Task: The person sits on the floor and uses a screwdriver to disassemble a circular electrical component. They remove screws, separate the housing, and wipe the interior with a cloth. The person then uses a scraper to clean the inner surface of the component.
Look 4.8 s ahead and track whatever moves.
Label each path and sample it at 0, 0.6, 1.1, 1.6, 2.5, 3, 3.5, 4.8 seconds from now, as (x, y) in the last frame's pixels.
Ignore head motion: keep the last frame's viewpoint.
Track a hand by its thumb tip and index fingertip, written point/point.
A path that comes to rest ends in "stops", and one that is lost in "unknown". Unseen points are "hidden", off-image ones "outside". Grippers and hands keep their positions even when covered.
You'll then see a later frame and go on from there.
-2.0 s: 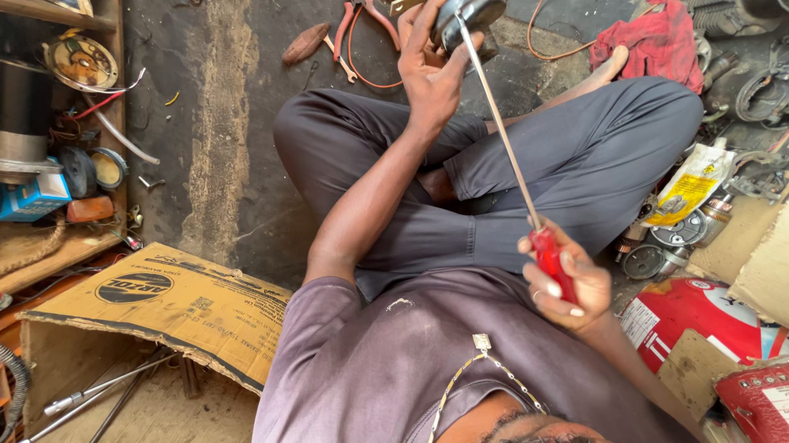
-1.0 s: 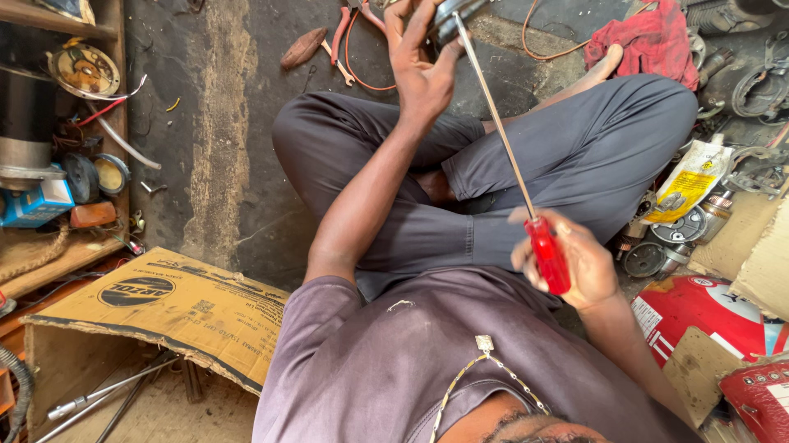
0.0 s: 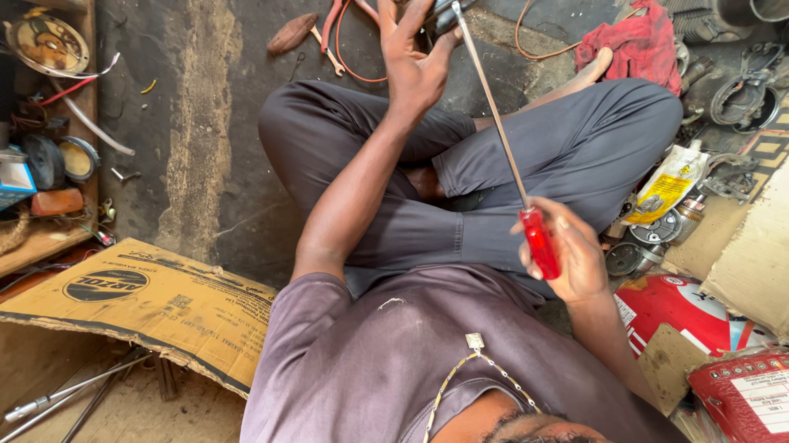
red-handled screwdriver: (515, 176) (517, 192) (516, 205) (518, 202) (497, 262) stops
round metal horn with bracket: (444, 12) (498, 27) (512, 37) (518, 46) (528, 59) (527, 61) (527, 79) (434, 37)
left hand: (460, 29)/outside (494, 58)/(499, 16) (494, 69)/(515, 39) (486, 74)/(523, 53) (506, 86)/(534, 86) (523, 108)/(513, 103) (516, 113)/(528, 72) outside/(416, 8)
right hand: (562, 224)/(534, 206) (515, 210)/(510, 212) (508, 224)/(517, 222) (512, 219)/(516, 218) (483, 241)/(488, 221) (541, 91)/(553, 89) (650, 64)/(622, 54) (524, 9)/(520, 15)

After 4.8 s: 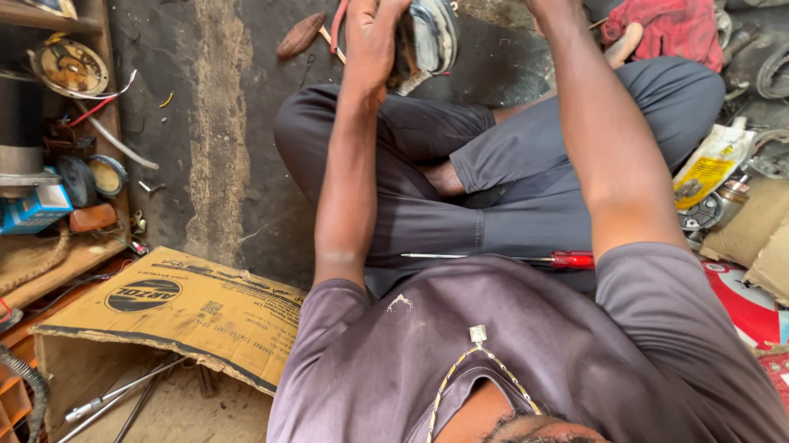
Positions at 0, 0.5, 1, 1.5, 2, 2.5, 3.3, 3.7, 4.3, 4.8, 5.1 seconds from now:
red-handled screwdriver: (518, 258) (518, 258) (506, 256) (605, 161) (616, 43) (586, 43) (496, 141) (500, 135) (512, 145) (509, 141) (514, 138)
round metal horn with bracket: (427, 34) (439, 16) (443, 12) (491, 9) (529, 21) (500, 42) (444, 5) stops
left hand: outside/(405, 6) (441, 30)/outside (427, 3)/outside (466, 30)/outside (505, 55)/outside (485, 58)/(493, 9) outside stops
right hand: outside (527, 7)/(522, 12) (542, 272)/(546, 255) (566, 140)/(583, 121) (529, 69)/(554, 14) (518, 81)/(542, 25) (513, 190)/(512, 156) (513, 189)/(514, 154) (544, 204)/(530, 167) (549, 192)/(527, 173) (527, 199)/(540, 159)

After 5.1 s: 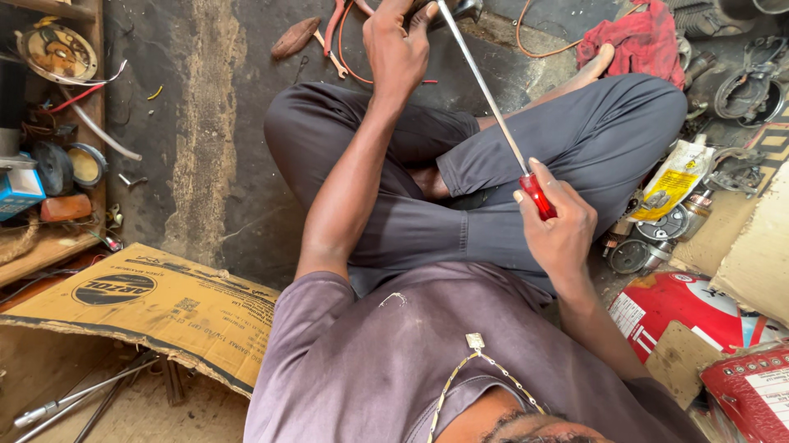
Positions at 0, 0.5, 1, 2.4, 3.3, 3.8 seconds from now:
red-handled screwdriver: (509, 138) (511, 141) (500, 149) (497, 172) (511, 170) (512, 175)
round metal horn with bracket: (446, 9) (447, 7) (449, 8) (476, 23) (484, 26) (493, 31)
left hand: (431, 3)/outside (433, 7)/outside (434, 11)/outside (467, 36)/outside (475, 43)/(479, 1) (482, 52)/(488, 10)
right hand: (518, 200)/(530, 163) (531, 207)/(522, 187) (524, 207)/(513, 193) (512, 194)/(495, 203) (510, 192)/(510, 194) (507, 197)/(518, 194)

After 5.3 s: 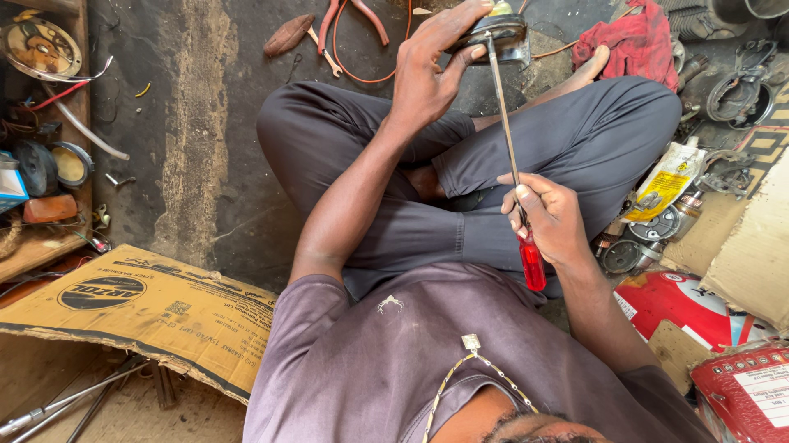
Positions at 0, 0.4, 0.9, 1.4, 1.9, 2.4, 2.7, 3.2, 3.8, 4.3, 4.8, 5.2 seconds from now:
red-handled screwdriver: (515, 175) (515, 175) (510, 178) (514, 181) (525, 194) (519, 184) (523, 182) (483, 251) (485, 266) stops
round metal horn with bracket: (496, 32) (493, 31) (490, 31) (494, 31) (496, 27) (507, 38) (512, 43) (499, 29) (511, 51) (511, 45) (505, 53) (502, 47)
left hand: (483, 49)/(483, 4) (483, 49)/(484, 3) (480, 50)/(481, 5) (482, 49)/(480, 5) (481, 49)/(479, 5) (492, 59)/(498, 15) (497, 67)/(506, 25) (477, 56)/(495, 29) (497, 78)/(510, 48) (499, 83)/(520, 56) stops
right hand: (521, 187)/(501, 180) (519, 187)/(500, 180) (515, 190)/(498, 181) (518, 190)/(499, 185) (533, 189)/(510, 187) (525, 188)/(511, 191) (518, 192)/(531, 189) (481, 257)/(492, 251) (532, 114)/(553, 103) (532, 75)/(539, 76) (597, 57)/(586, 63) (526, 72)/(535, 63)

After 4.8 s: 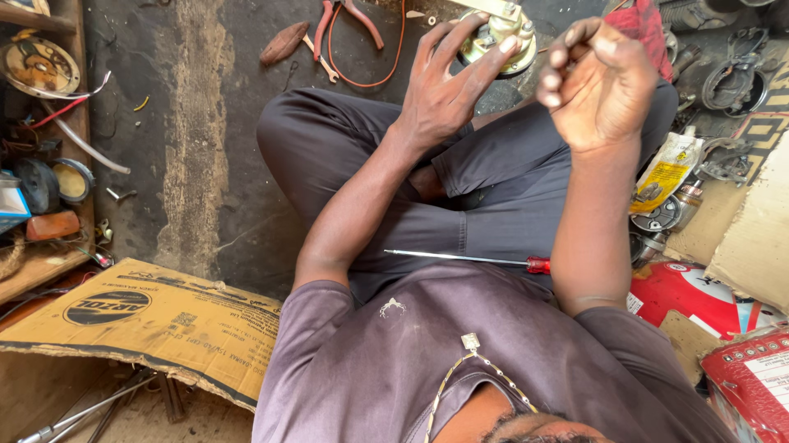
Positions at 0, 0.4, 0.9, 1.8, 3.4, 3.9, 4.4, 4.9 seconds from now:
round metal horn with bracket: (497, 44) (493, 39) (490, 41) (479, 36) outside outside outside (457, 10)
left hand: (491, 72)/(508, 46) (489, 74)/(507, 44) (495, 71)/(510, 38) (478, 63)/(508, 24) (423, 9)/outside outside (406, 7)/outside (440, 42)/outside
right hand: (589, 43)/(578, 49) (519, 62)/(528, 53) (515, 56)/(520, 60) (512, 66)/(509, 60) (517, 14)/(518, 26) unknown

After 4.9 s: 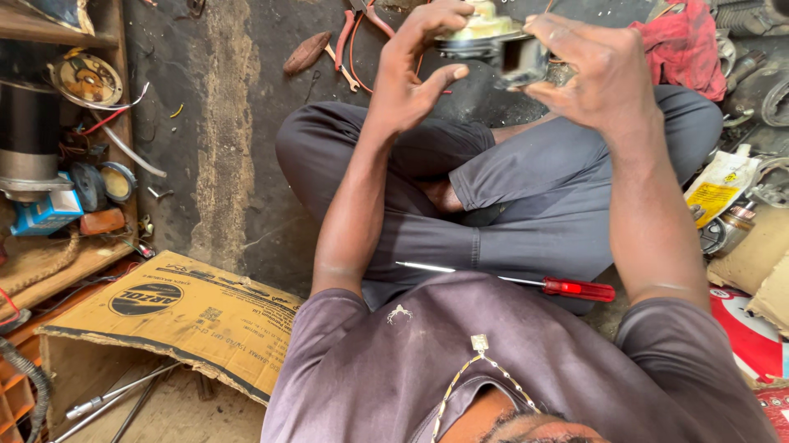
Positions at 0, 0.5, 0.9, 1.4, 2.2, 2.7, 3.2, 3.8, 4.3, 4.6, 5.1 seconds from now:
red-handled screwdriver: (508, 278) (508, 278) (508, 278) (508, 278) (507, 278) (633, 276) (627, 128) (565, 107) (565, 139) (551, 194) (550, 201)
round metal horn with bracket: (485, 39) (524, 93) (511, 102) (502, 84) (546, 93) (538, 93) (550, 98) (523, 71) (484, 67) (459, 63) (463, 69)
left hand: (465, 71)/(460, 24) (468, 67)/(468, 27) (466, 64)/(464, 31) (494, 121)/(493, 44) (512, 116)/(524, 41) (502, 129)/(525, 57) (521, 116)/(535, 77) (538, 111)/(508, 40) (467, 73)/(482, 32) (459, 64)/(462, 27) (469, 80)/(468, 36)
right hand: (536, 84)/(537, 28) (514, 81)/(524, 43) (515, 122)/(527, 60) (513, 109)/(494, 41) (545, 300)/(551, 279) (615, 289)/(612, 283) (565, 129)/(566, 121) (513, 102)/(540, 83) (536, 184)/(544, 151) (552, 247)/(555, 204) (567, 254)/(545, 215)

